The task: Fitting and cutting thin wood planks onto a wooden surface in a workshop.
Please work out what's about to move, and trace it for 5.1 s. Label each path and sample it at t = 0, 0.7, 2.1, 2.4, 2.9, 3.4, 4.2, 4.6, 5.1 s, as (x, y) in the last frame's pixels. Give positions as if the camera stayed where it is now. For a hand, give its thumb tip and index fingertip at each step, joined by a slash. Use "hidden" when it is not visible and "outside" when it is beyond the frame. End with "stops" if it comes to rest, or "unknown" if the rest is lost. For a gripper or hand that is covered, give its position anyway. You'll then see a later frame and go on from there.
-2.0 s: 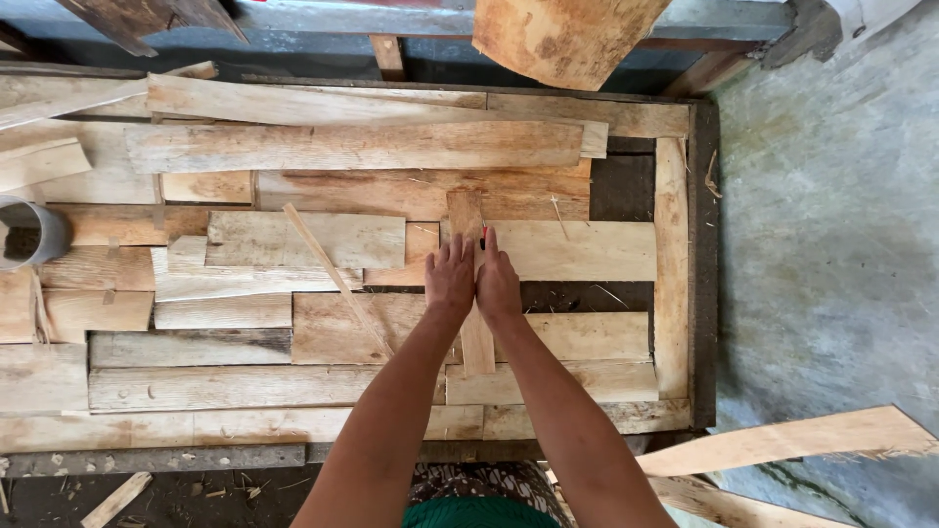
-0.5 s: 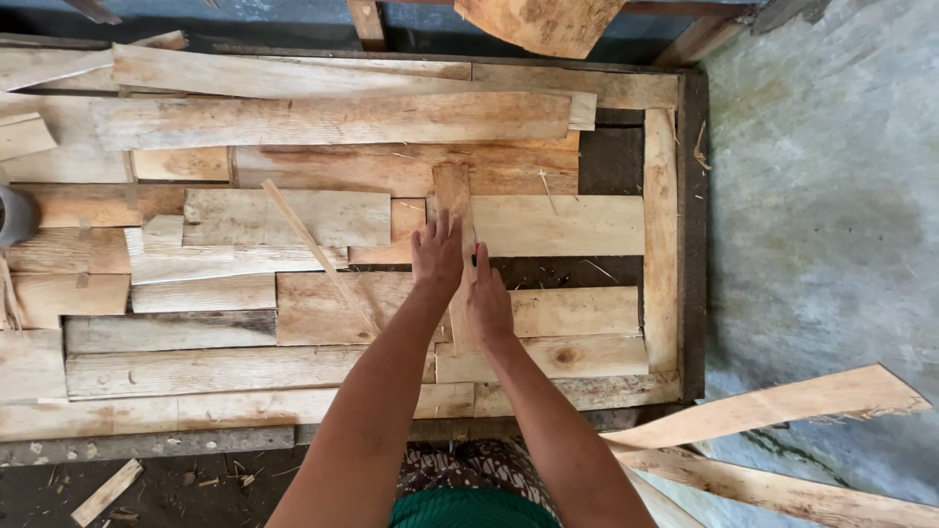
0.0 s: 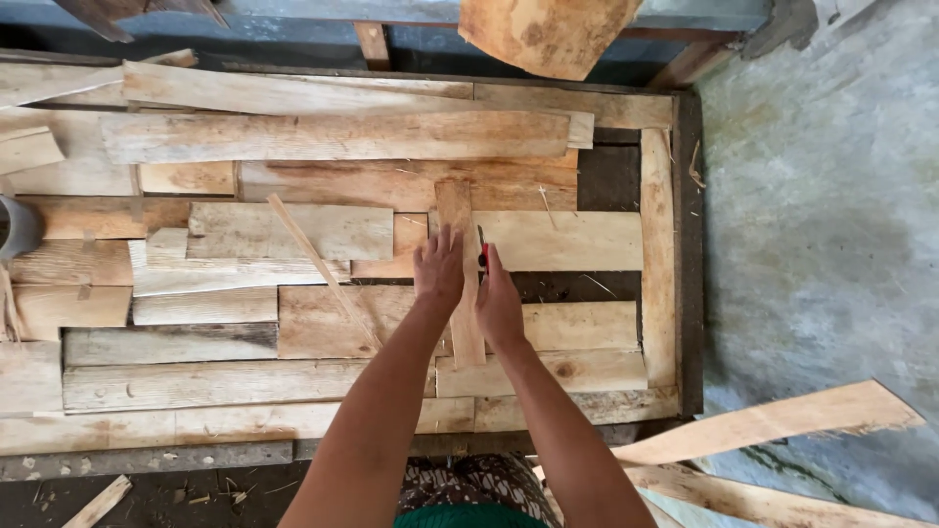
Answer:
red utility knife: (483, 252) (478, 226) (481, 211) (477, 209) (480, 212) (501, 238) (478, 247) (478, 254) (478, 266)
right hand: (484, 277)/(492, 243) (482, 249)/(487, 214) (486, 236)/(491, 201) (479, 232)/(487, 197) (482, 236)/(489, 201) (502, 257)/(511, 225) (478, 272)/(488, 235) (479, 277)/(487, 242) (480, 292)/(488, 254)

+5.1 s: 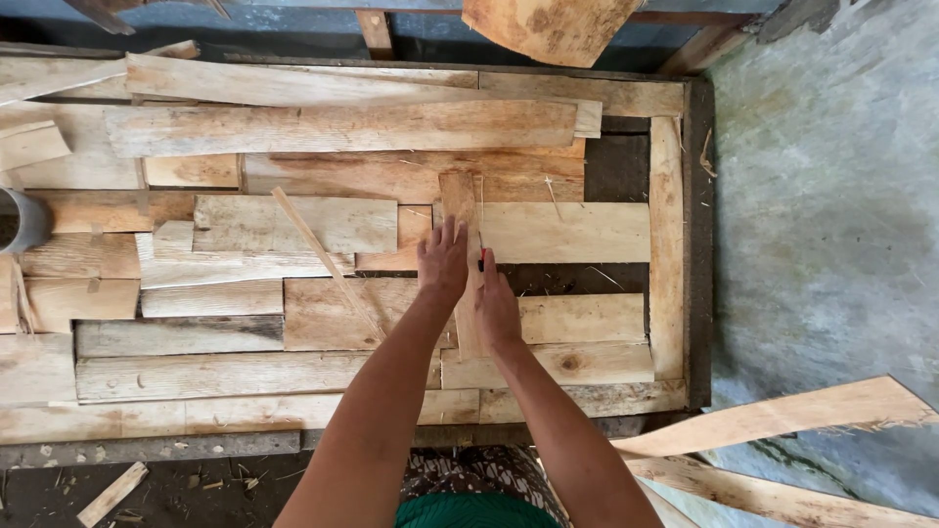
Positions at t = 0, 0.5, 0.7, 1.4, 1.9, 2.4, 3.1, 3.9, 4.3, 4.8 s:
red utility knife: (481, 261) (483, 277) (483, 286) (490, 316) (489, 267) (483, 251) (490, 324) (488, 296) (494, 291) (527, 290)
short tan wood veneer strip: (467, 265) (466, 265) (465, 267) (467, 265) (468, 266) (467, 264) (469, 264) (460, 268) (464, 270) (455, 306)
left hand: (459, 258)/(460, 221) (457, 260)/(459, 223) (455, 260)/(460, 223) (455, 256)/(461, 222) (465, 274)/(464, 224) (467, 268)/(463, 221) (467, 267)/(464, 224) (442, 277)/(439, 270) (438, 277)/(448, 270) (438, 287)/(450, 286)
right hand: (483, 287)/(491, 248) (482, 304)/(492, 265) (484, 313)/(494, 272) (491, 343)/(498, 302) (491, 289)/(499, 254) (484, 273)/(495, 238) (491, 352)/(503, 310) (479, 305)/(488, 298) (481, 307)/(490, 297) (519, 294)/(529, 281)

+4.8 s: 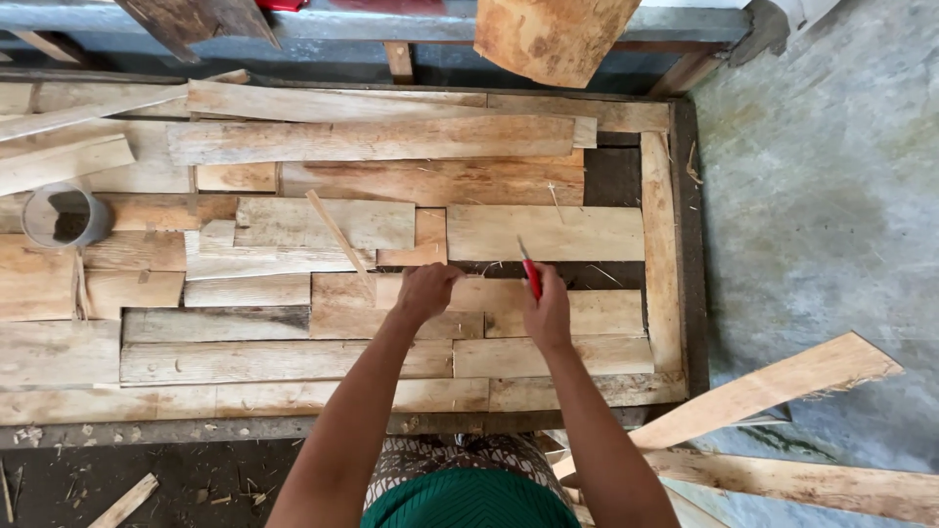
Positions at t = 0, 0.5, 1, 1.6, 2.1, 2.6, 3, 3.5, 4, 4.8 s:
red utility knife: (531, 274) (514, 258) (505, 248) (492, 225) (489, 226) (489, 231) (489, 238) (488, 244) (489, 253) (491, 265)
short tan wood veneer strip: (467, 293) (483, 249) (477, 241) stops
left hand: (451, 279)/(462, 279) (469, 261)/(464, 237) (475, 280)/(477, 244) stops
right hand: (525, 278)/(533, 267) (500, 271)/(505, 273) (503, 261)/(512, 230) (494, 238)/(500, 209) (488, 240)/(498, 212) (486, 245)/(498, 215) (487, 254)/(498, 221) (488, 262)/(495, 228) (488, 271)/(497, 238) (491, 283)/(499, 247)

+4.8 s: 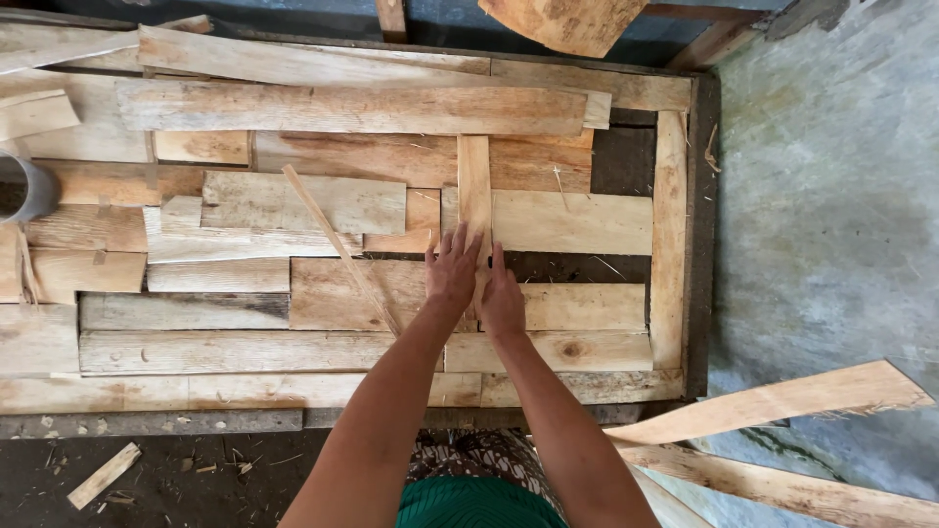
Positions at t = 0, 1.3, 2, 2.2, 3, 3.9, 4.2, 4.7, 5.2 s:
red utility knife: (490, 260) (493, 296) (519, 263) (513, 244) (569, 245) (525, 88) (579, 153) (558, 206) (609, 224)
short tan wood veneer strip: (475, 226) (475, 229) (476, 228) (476, 227) (464, 234) (434, 176) (410, 171) (405, 192) (422, 204)
left hand: (475, 267)/(478, 231) (465, 269)/(476, 234) (473, 264)/(462, 224) (474, 259)/(459, 220) (458, 251)/(456, 245) (452, 190)/(448, 186) (433, 188)/(426, 187) (426, 203)/(419, 203) (444, 215)/(443, 210)
right hand: (490, 279)/(500, 240) (491, 321)/(504, 281) (508, 270)/(518, 270) (499, 255)/(514, 253) (542, 251)/(550, 252) (502, 89)/(509, 91) (551, 155)/(562, 156) (534, 212)/(543, 215) (583, 227)/(601, 213)

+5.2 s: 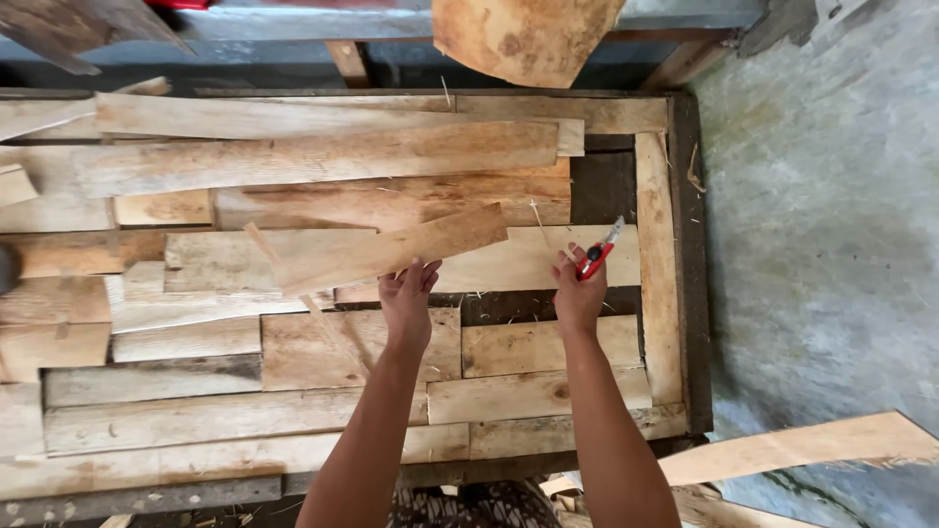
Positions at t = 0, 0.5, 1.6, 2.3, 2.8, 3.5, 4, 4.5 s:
red utility knife: (597, 255) (600, 260) (607, 246) (632, 313) (656, 308) (653, 298) stops
short tan wood veneer strip: (393, 251) (418, 252) (427, 270) (514, 296) (546, 297) stops
left hand: (417, 260)/(416, 255) (446, 255)/(452, 252) (455, 276)/(462, 270) (506, 314)/(494, 307) (471, 330)/(450, 312) (478, 331)/(459, 314) stops
right hand: (569, 260)/(588, 243) (572, 265)/(578, 253) (585, 258)/(597, 256) (603, 304)/(613, 305) (631, 301)/(641, 299) stops

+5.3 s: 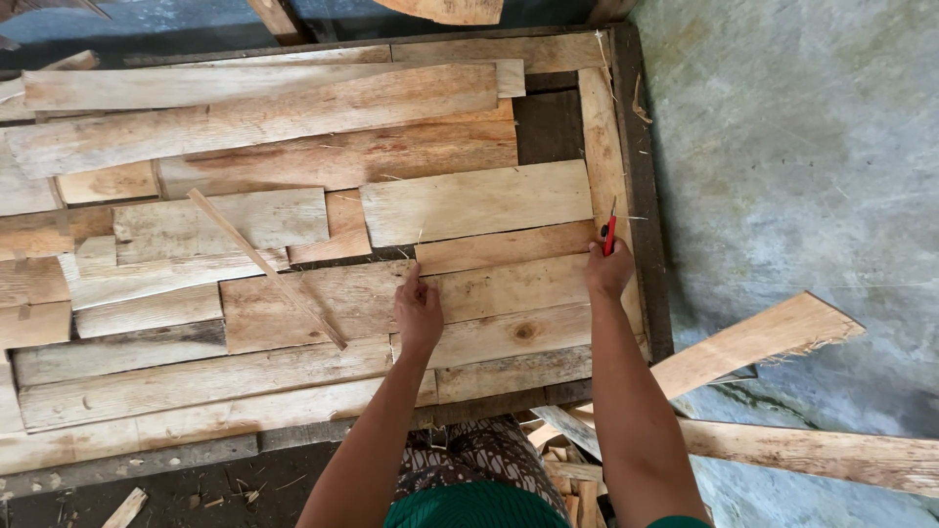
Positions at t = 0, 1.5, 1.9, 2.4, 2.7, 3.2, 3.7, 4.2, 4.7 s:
red utility knife: (609, 233) (598, 222) (534, 176) (506, 155) (505, 160) (504, 171) (510, 177) (522, 194) (523, 193)
wide pale wood veneer plank: (477, 202) (477, 202) (475, 187) stops
left hand: (432, 287)/(418, 265) (410, 270)/(401, 253) (400, 229)/(379, 207) (396, 217)/(367, 194) (396, 219)/(372, 198) (400, 228)/(374, 198) (414, 235)/(375, 197) (414, 237)/(375, 199) (360, 220)/(366, 197)
right hand: (593, 242)/(599, 239) (583, 224)/(595, 226) (530, 183)/(535, 174) (509, 165)/(510, 143) (510, 169)/(512, 148) (511, 180)/(509, 151) (513, 185)/(510, 155) (523, 201)/(522, 174) (521, 200)/(522, 173)

